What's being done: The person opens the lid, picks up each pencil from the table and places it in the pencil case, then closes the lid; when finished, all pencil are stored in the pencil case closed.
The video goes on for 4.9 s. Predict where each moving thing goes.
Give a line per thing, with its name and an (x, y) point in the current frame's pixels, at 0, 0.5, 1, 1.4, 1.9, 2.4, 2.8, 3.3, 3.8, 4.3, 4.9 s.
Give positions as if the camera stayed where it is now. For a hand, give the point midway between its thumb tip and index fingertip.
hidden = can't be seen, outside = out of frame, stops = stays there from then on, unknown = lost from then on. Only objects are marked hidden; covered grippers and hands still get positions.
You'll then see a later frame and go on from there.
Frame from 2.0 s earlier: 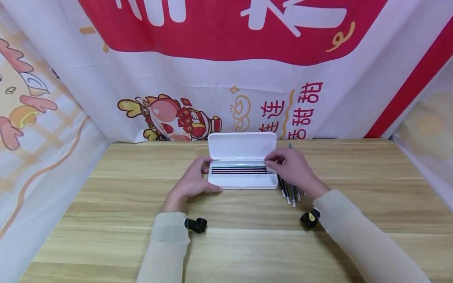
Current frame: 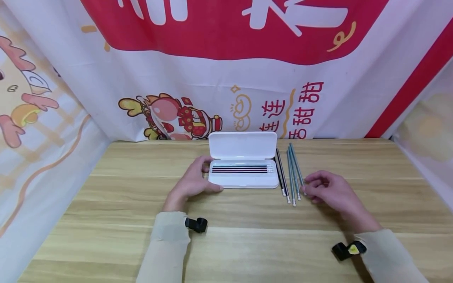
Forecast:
teal pencil: (298, 168) (298, 168) (298, 168) (297, 168) (298, 169) (299, 168) (302, 166) (304, 164) (301, 153) (293, 153) (269, 151)
right hand: (299, 183) (299, 186) (300, 187) (301, 188) (302, 190) (304, 190) (305, 188) (306, 182) (308, 175) (307, 172) (291, 166)

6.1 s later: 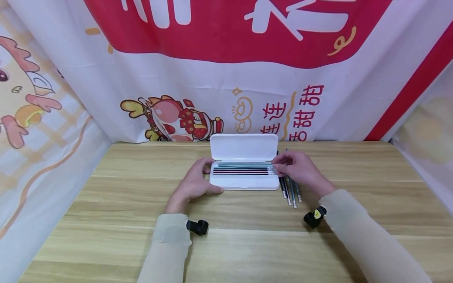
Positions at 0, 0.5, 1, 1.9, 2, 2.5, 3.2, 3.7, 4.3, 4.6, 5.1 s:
right hand: (270, 164) (267, 162) (267, 160) (273, 156) (274, 156) (283, 159) (291, 178) (294, 186) (297, 190) stops

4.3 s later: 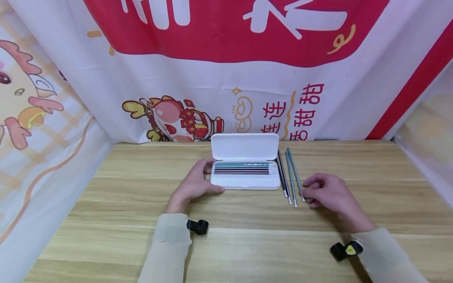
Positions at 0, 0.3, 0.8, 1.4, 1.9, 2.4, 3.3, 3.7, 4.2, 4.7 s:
teal pencil: (296, 175) (297, 175) (298, 175) (298, 177) (299, 173) (301, 165) (294, 156) (287, 150) (262, 163) (252, 167)
right hand: (298, 189) (299, 190) (300, 191) (302, 194) (303, 191) (305, 184) (302, 177) (298, 174) (286, 169) (278, 168)

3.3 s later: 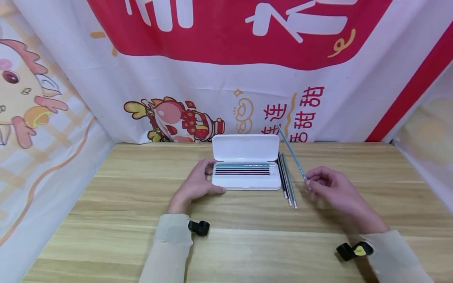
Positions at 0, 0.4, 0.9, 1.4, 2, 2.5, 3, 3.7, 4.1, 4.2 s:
teal pencil: (294, 157) (287, 152) (263, 164) (253, 168) (246, 165) stops
right hand: (302, 178) (298, 176) (287, 170) (279, 169) (269, 165) (264, 164) (264, 163) (265, 164) (271, 162) (272, 162)

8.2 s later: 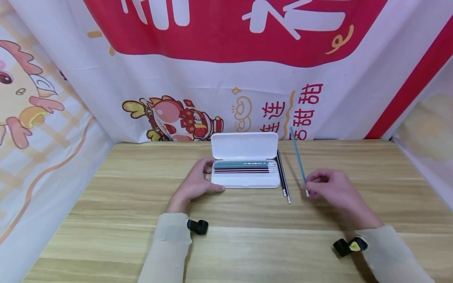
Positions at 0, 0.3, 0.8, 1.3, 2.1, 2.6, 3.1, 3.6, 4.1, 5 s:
teal pencil: (299, 162) (301, 154) (281, 157) (260, 161) (245, 167) stops
right hand: (301, 183) (303, 176) (296, 175) (283, 169) (264, 165) (261, 166) (261, 165) (262, 165) (270, 159) (284, 175)

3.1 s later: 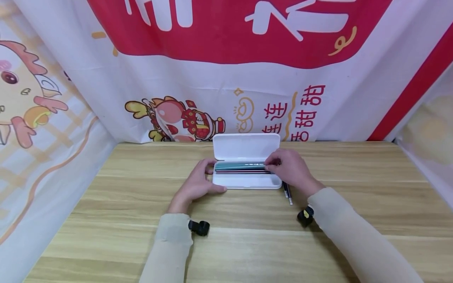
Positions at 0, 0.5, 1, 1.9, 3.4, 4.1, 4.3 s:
dark striped pencil: (287, 185) (287, 185) (287, 185) (287, 185) (289, 179) (292, 180) (293, 174)
right hand: (262, 166) (263, 166) (272, 160) (286, 176) (288, 196) (293, 196) (295, 192)

